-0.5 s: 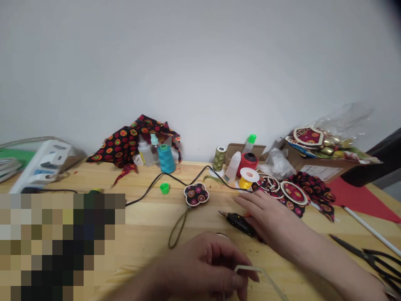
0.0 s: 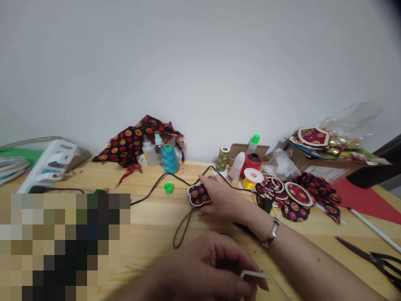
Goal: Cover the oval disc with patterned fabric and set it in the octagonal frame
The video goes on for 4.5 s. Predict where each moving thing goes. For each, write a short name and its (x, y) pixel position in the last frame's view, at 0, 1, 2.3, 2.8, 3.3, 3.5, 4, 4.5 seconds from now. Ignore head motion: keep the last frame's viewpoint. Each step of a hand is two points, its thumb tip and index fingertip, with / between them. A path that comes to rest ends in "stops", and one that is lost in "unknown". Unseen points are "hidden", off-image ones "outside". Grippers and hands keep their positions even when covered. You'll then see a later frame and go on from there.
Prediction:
black hot glue gun: (264, 203) (264, 203) (253, 227) (256, 225) (252, 219) (248, 216) (229, 206) (223, 202)
left hand: (262, 295)/(272, 288) (266, 293)/(274, 288) (264, 294)/(268, 286) (268, 297)/(269, 290) (266, 298)/(269, 290) (266, 297)/(271, 289) outside/(270, 291) outside/(266, 289)
right hand: (200, 215)/(199, 177) (207, 203)/(194, 186) (264, 219)/(247, 214) (270, 218)/(249, 213) (264, 214)/(246, 209) (263, 213)/(244, 206) (246, 203)/(230, 198) (237, 199)/(228, 196)

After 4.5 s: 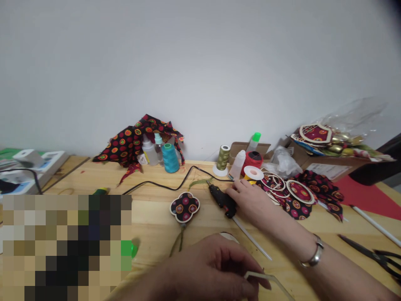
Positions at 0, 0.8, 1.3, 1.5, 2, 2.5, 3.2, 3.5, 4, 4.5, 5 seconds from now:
black hot glue gun: (224, 201) (240, 195) (240, 195) (240, 195) (240, 195) (240, 195) (226, 200) (226, 197) (227, 199) (218, 203) (216, 204)
flower-shaped fabric ornament with tassel: (185, 207) (180, 211) (173, 184) (203, 153) (179, 187) (167, 173) (155, 181) stops
left hand: outside/(268, 287) outside/(275, 298) outside/(277, 299) outside outside outside/(276, 300) outside outside/(274, 299) outside/(273, 299) outside/(275, 299) (252, 259)/(254, 254)
right hand: (238, 197)/(229, 195) (193, 224)/(170, 204) (173, 210)/(166, 170) (208, 156)/(195, 149) (169, 174)/(174, 190) (155, 179)/(157, 174) (244, 206)/(238, 207) (230, 206)/(231, 197) (256, 200)/(249, 193) (240, 196)/(239, 193) (241, 187)/(238, 188)

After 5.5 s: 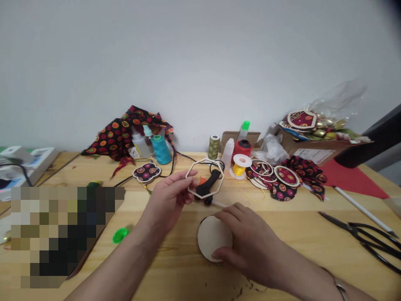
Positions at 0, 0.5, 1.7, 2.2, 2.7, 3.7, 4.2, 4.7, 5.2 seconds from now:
octagonal wooden frame: (205, 178) (199, 180) (210, 231) (217, 244) stops
oval wooden disc: (215, 239) (215, 238) (249, 202) (213, 221) (213, 239) (213, 237) (212, 236) (212, 229) (213, 212)
black hot glue gun: (205, 187) (205, 187) (205, 187) (205, 187) (196, 190) (190, 170) (187, 175) (187, 173) (190, 172)
left hand: (196, 177)/(197, 171) (190, 182)/(190, 177) (208, 213)/(204, 224) (214, 213)/(218, 209) (212, 233)/(223, 228) (210, 229)/(219, 227) (210, 228)/(219, 223) (209, 221)/(217, 214) (212, 207)/(216, 202)
right hand: (218, 247)/(215, 224) (211, 269)/(207, 210) (249, 208)/(244, 175) (211, 246)/(211, 190) (209, 184)/(199, 181) (203, 171)/(197, 167) (200, 172)/(196, 173) (205, 172)/(198, 174) (218, 203)/(213, 204)

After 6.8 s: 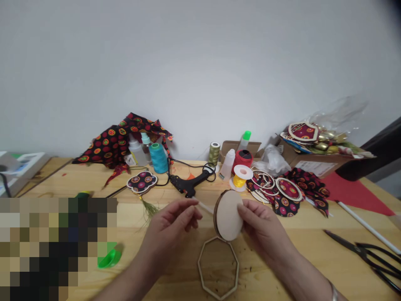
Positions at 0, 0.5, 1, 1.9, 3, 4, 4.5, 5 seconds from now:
oval wooden disc: (229, 215) (226, 217) (216, 227) (217, 227) (210, 225) (221, 234) (223, 227) (222, 227)
left hand: (198, 206)/(198, 205) (197, 209)/(190, 241) (208, 223)/(204, 223) (210, 224)/(208, 223) (203, 212)/(204, 208) (202, 211)/(212, 217) (214, 227)/(211, 228) (217, 228)/(211, 231)
right hand: (235, 206)/(229, 211) (234, 207)/(228, 210) (226, 220)/(223, 226) (225, 220)/(223, 225) (219, 223)/(228, 234) (225, 213)/(225, 221) (228, 207)/(228, 216) (228, 209)/(229, 217)

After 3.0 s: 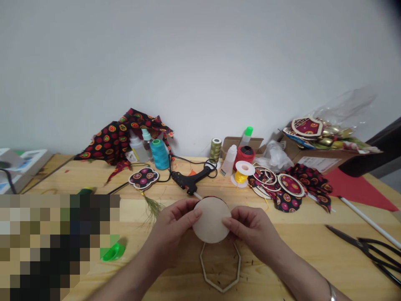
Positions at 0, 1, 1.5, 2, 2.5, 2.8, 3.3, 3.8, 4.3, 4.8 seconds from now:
octagonal wooden frame: (220, 263) (220, 263) (220, 263) (220, 263) (220, 263) (220, 263) (220, 263) (233, 261) (266, 247) (261, 244)
oval wooden disc: (212, 220) (223, 229) (224, 222) (223, 223) (221, 218) (220, 218) (204, 195) (204, 207) (222, 268) (221, 268)
left hand: (204, 207)/(205, 204) (203, 207)/(213, 212) (215, 222)/(212, 224) (219, 223)/(212, 226) (216, 220)/(210, 223) (216, 221)/(210, 223) (199, 201)/(196, 202) (198, 215)/(195, 215) (219, 270)/(210, 277) (191, 266)/(198, 252)
right hand: (221, 218)/(229, 229) (226, 209)/(226, 216) (230, 203)/(230, 212) (229, 204)/(230, 212) (231, 203)/(232, 218) (230, 205)/(231, 216) (228, 235)/(226, 239) (238, 231)/(238, 237) (269, 223)/(266, 230) (253, 255)/(240, 247)

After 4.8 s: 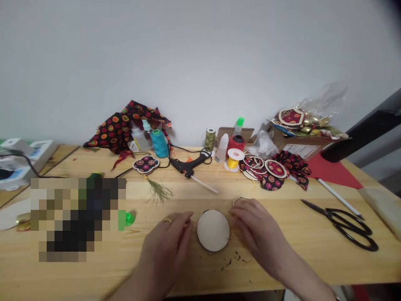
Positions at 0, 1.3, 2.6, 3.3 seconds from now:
left hand: (189, 226)/(194, 218) (201, 235)/(210, 227) (192, 210)/(191, 227) (186, 212)/(191, 203)
right hand: (237, 218)/(228, 214) (221, 241)/(211, 232) (242, 225)/(241, 239) (217, 145)/(225, 145)

